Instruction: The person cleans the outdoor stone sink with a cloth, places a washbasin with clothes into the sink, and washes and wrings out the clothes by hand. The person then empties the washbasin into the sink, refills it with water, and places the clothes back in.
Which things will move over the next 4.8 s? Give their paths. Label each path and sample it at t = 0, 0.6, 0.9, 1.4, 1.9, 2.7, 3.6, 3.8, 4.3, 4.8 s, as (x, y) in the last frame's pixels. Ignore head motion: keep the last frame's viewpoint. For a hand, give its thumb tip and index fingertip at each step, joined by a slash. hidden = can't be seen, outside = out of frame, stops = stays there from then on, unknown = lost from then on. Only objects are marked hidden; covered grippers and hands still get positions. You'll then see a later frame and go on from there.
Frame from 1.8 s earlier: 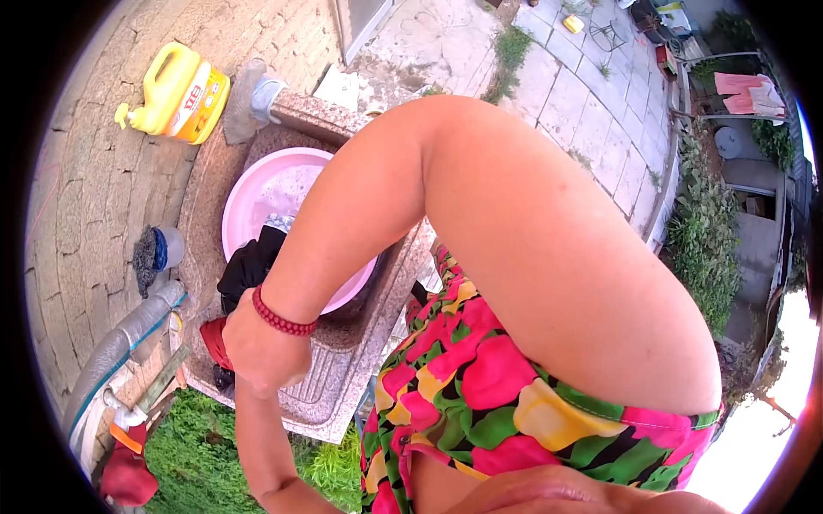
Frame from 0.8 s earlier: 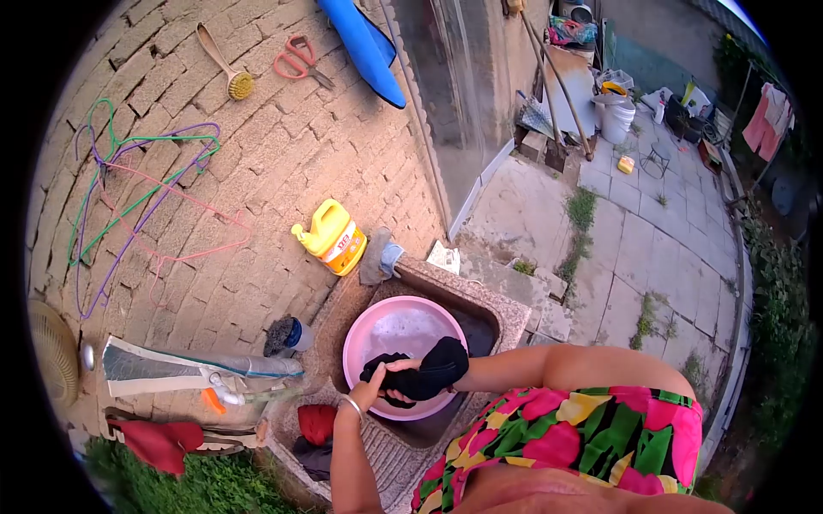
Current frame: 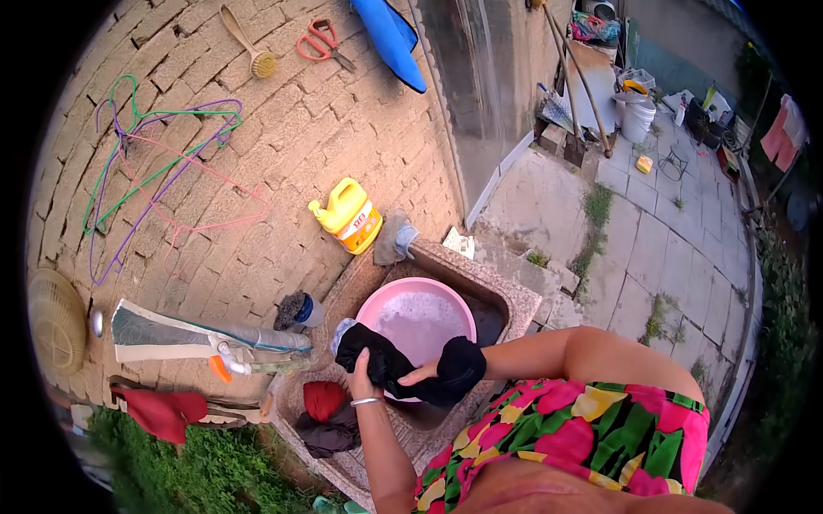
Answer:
black garment with pale lining: (411, 370) (414, 364) (399, 368) (433, 373) (431, 376) (430, 373) (429, 396) (380, 430) (364, 457) (362, 458)
left hand: (365, 351)/(360, 341) (327, 356)/(354, 347) (362, 370)/(390, 337) (400, 365)/(378, 342) (390, 348)/(375, 354) (391, 363)/(388, 351) (397, 374)/(387, 378) (333, 417)/(326, 423) (359, 455)/(350, 448) (353, 453)/(346, 445)
right hand: (400, 383)/(407, 396) (381, 356)/(373, 380) (388, 352)/(369, 389) (410, 386)/(410, 396) (399, 385)/(400, 397) (400, 391)/(402, 400) (408, 410)/(406, 394) (366, 432)/(363, 414) (466, 322)/(472, 307) (454, 312)/(454, 306)

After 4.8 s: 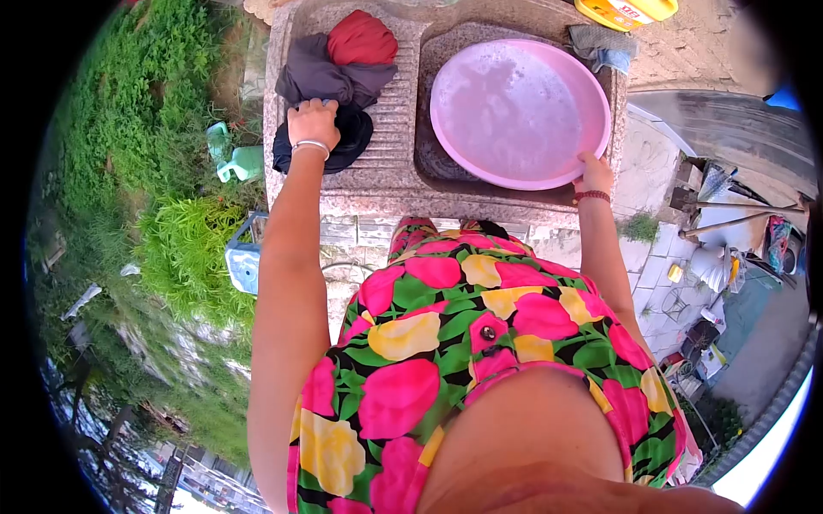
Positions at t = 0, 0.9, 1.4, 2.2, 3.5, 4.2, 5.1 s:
pink plastic washbasin: (519, 113) (572, 110) (509, 91) (574, 80) (637, 88) (533, 90) (491, 81)
black garment with pale lining: (329, 139) (329, 137) (330, 140) (332, 139) (331, 138) (329, 138) (346, 135)
left hand: (326, 125)/(329, 110) (328, 123)/(329, 112) (329, 122)/(330, 111) (330, 122)/(331, 111) (326, 121)/(329, 108) (327, 122)/(328, 109) (294, 86)/(276, 74)
right hand: (580, 152)/(583, 148) (634, 144)/(639, 143) (579, 165)/(573, 148) (645, 170)/(649, 152) (680, 149)/(684, 159) (596, 147)/(602, 145) (521, 150)/(522, 152)

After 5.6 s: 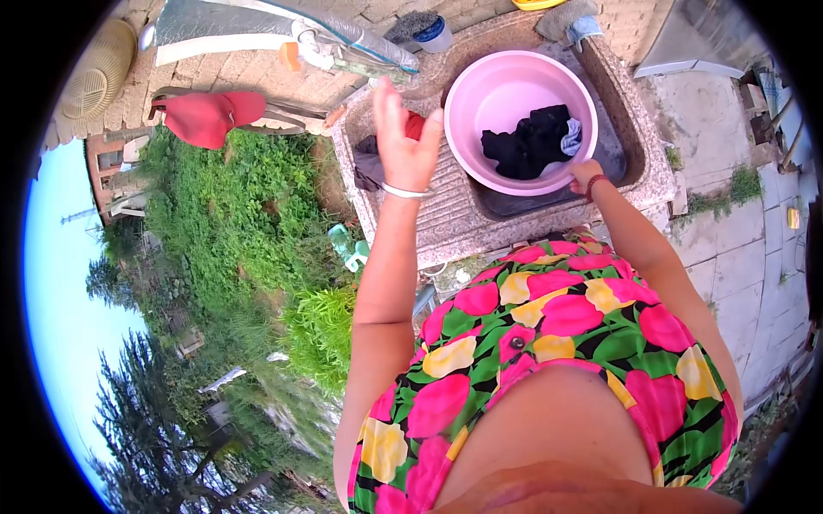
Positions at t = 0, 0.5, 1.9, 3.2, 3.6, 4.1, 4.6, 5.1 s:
dark gray garment: (368, 164) (368, 164) (368, 164) (497, 116) (510, 153) stops
red garment: (413, 126) (413, 126) (413, 126) (413, 126) (407, 129) (412, 134) (490, 100) (504, 115)
left hand: (438, 116)/(394, 85) (296, 65)/(291, 47) (364, 129)/(338, 133) (443, 116)/(438, 103) (414, 156)/(391, 136) (407, 135)/(404, 127) (467, 101)/(463, 97) (472, 188)/(461, 185)

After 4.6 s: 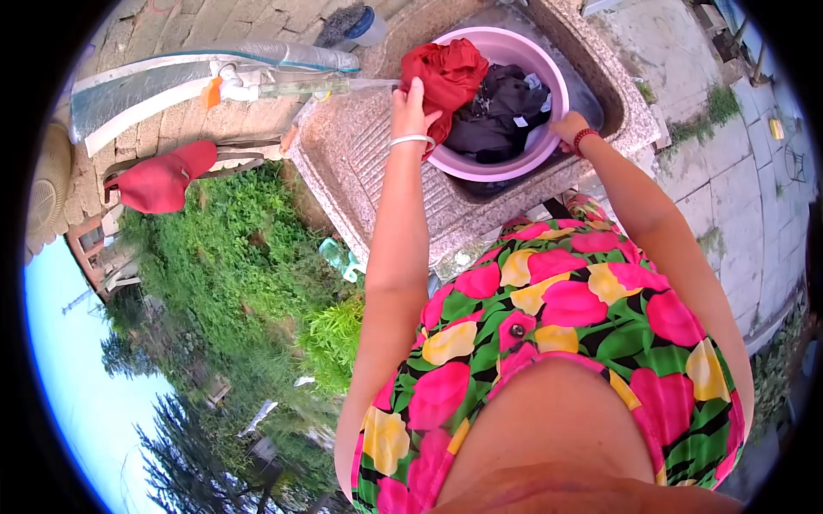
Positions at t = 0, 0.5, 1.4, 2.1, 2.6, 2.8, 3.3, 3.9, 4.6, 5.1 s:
pink plastic washbasin: (490, 104) (489, 103) (507, 94) (501, 94) (498, 97) (487, 100) (478, 111) stops
red garment: (442, 80) (462, 91) (485, 73) (512, 100) (502, 109) (498, 116) (493, 122) (491, 123) (496, 119) (507, 117)
left hand: (417, 88)/(412, 84) (447, 176)/(435, 176) (491, 92)/(462, 95) (556, 135)/(546, 119) (524, 162)/(515, 145) (495, 176)/(486, 165) (415, 218)/(401, 212) (415, 233)/(407, 227) (422, 233)/(407, 227) (410, 228)/(399, 227)
right hand: (549, 125)/(554, 131) (550, 125)/(555, 133) (576, 113)/(591, 105) (575, 117)/(587, 110) (574, 116)/(587, 101) (574, 107)/(582, 77) (527, 132)/(522, 118) (531, 144)/(532, 135) (529, 135)/(530, 127) (489, 104)/(484, 90)

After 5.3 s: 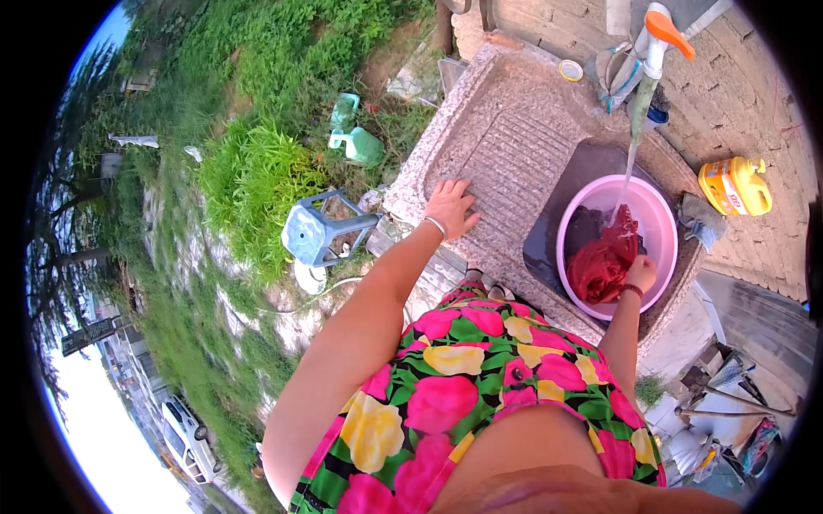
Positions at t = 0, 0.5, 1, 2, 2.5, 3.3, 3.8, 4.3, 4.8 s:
right hand: (639, 257)/(638, 258) (592, 236)/(603, 229) (642, 274)/(647, 270) (578, 237)/(595, 231) stops

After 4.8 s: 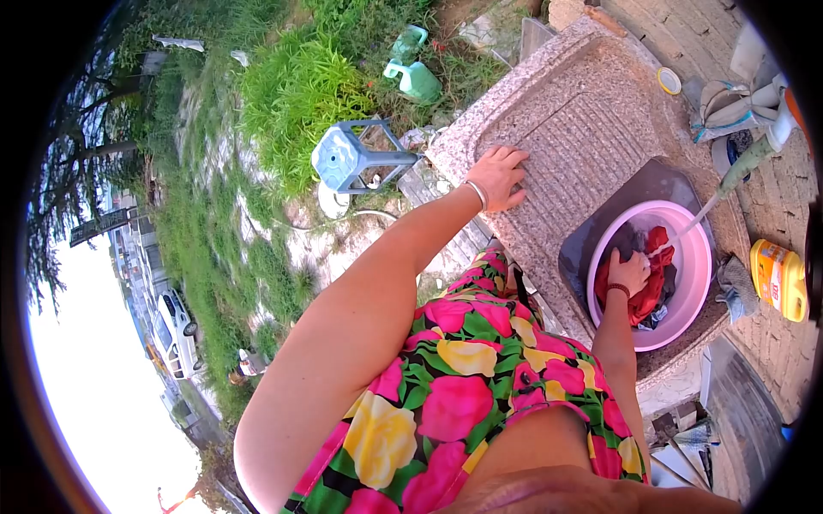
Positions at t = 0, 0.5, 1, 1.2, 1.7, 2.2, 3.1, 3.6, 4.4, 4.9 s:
right hand: (617, 251)/(636, 252) (617, 251)/(636, 251) (617, 251)/(636, 251) (615, 251)/(635, 251) (625, 229)/(642, 243) (652, 229)/(650, 240) (649, 230)/(657, 234) (650, 252)/(658, 243) (642, 264)/(644, 266) (638, 262)/(640, 264)

